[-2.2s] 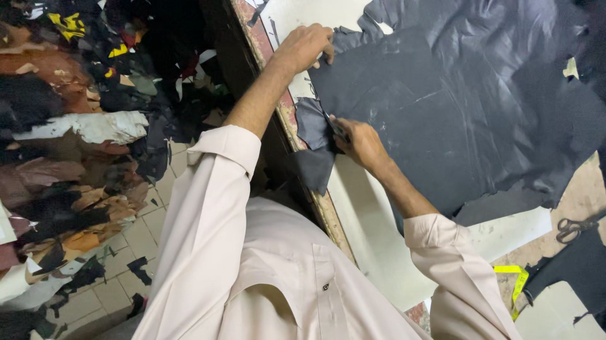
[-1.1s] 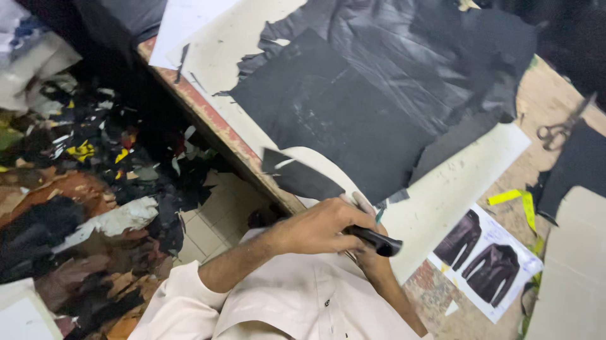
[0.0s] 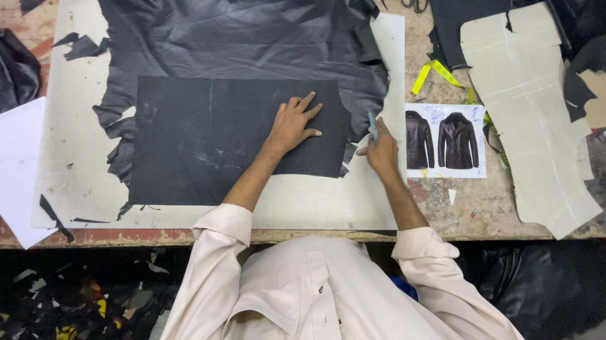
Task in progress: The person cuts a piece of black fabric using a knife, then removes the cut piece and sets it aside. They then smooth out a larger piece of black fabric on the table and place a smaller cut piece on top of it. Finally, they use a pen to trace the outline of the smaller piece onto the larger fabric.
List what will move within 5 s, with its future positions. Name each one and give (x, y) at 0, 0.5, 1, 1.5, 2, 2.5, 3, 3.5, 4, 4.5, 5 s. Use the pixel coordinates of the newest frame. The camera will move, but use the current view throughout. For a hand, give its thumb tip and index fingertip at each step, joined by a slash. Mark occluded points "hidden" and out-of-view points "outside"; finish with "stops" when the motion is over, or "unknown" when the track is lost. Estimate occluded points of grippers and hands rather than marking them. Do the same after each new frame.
teal utility knife: (373, 127) (364, 178) (358, 173) (358, 171) (360, 173) (345, 174) (349, 173) (351, 172) (350, 171) (344, 175) (333, 182)
left hand: (320, 136)/(320, 104) (326, 134)/(325, 104) (326, 134)/(326, 100) (337, 143)/(337, 109) (332, 144)/(344, 139) (235, 141)/(209, 116) (223, 136)/(188, 115) (224, 137)/(189, 116) (222, 137)/(182, 115) (225, 141)/(169, 113) (314, 145)/(320, 127)
right hand: (369, 136)/(371, 116) (350, 177)/(355, 176) (348, 178)/(360, 181) (347, 177)/(354, 181) (348, 177)/(359, 174) (349, 176)/(343, 164) (352, 175)/(344, 164) (353, 173)/(346, 164) (354, 175)/(347, 164) (351, 179)/(342, 164) (346, 190)/(339, 169)

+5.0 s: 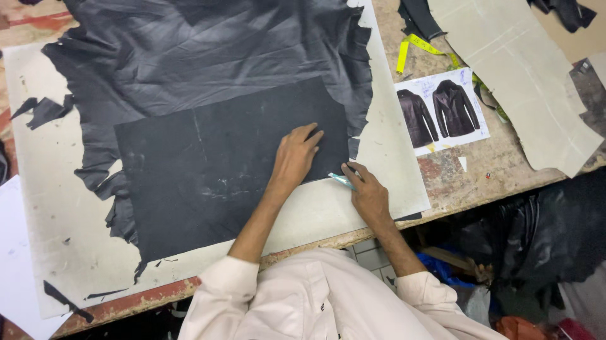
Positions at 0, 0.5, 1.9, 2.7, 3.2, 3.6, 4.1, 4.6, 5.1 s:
teal utility knife: (342, 179) (344, 199) (349, 131) (359, 206) (398, 132) (329, 92) (326, 95) (337, 115) (347, 120)
left hand: (313, 148)/(315, 128) (338, 172)/(335, 125) (340, 186)/(340, 124) (338, 185)/(338, 121) (330, 157)/(330, 111) (317, 140)/(314, 96) stops
right hand: (357, 184)/(344, 166) (359, 202)/(350, 181) (348, 141)/(350, 123) (360, 221)/(360, 202) (395, 143)/(401, 129) (334, 104)/(335, 90) (331, 108)/(330, 95) (351, 133)/(340, 115) (370, 133)/(352, 120)

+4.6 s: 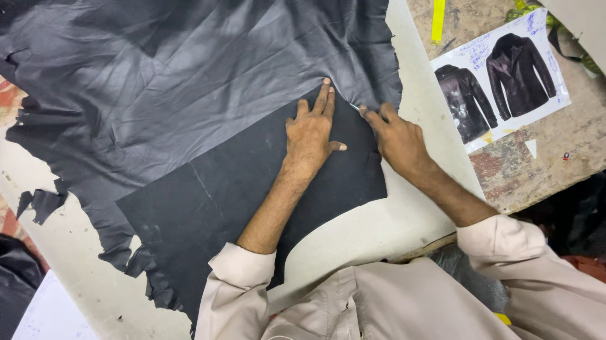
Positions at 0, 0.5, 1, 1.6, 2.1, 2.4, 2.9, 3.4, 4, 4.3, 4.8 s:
teal utility knife: (358, 109) (372, 111) (397, 92) (372, 143) (378, 133) (371, 134) (370, 136) (411, 115) (369, 102) (372, 96) outside
large black leather hide: (189, 66) (189, 66) (189, 66) (189, 66) (189, 66) (189, 66) (189, 66) (189, 66) (189, 66) (176, 62) (182, 45)
left hand: (341, 151)/(330, 93) (341, 149)/(329, 90) (339, 142)/(328, 79) (335, 134)/(328, 67) (332, 135)/(325, 67) (331, 136)/(322, 75) (332, 140)/(329, 85) (333, 139)/(327, 80) (334, 139)/(330, 82) (335, 138)/(330, 84) (334, 136)/(334, 72)
right hand: (380, 128)/(363, 110) (403, 122)/(379, 110) (427, 95)/(398, 87) (383, 156)/(381, 136) (385, 155)/(384, 132) (377, 156)/(378, 135) (380, 163)/(376, 139) (408, 137)/(410, 121) (361, 121)/(376, 113) (377, 110)/(389, 105) (413, 31)/(431, 8)

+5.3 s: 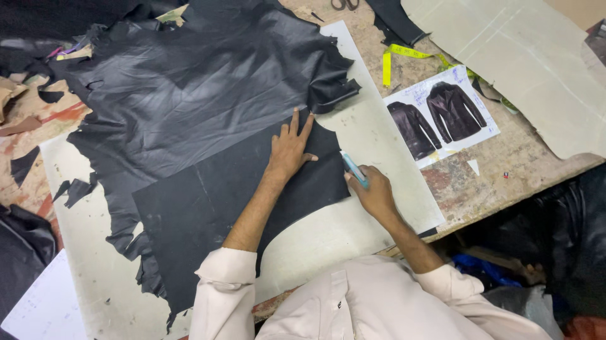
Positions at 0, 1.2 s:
teal utility knife: (354, 169) (148, 182)
left hand: (316, 162)/(311, 114) (212, 204)/(155, 190)
right hand: (347, 175)/(354, 173) (159, 180)/(148, 178)

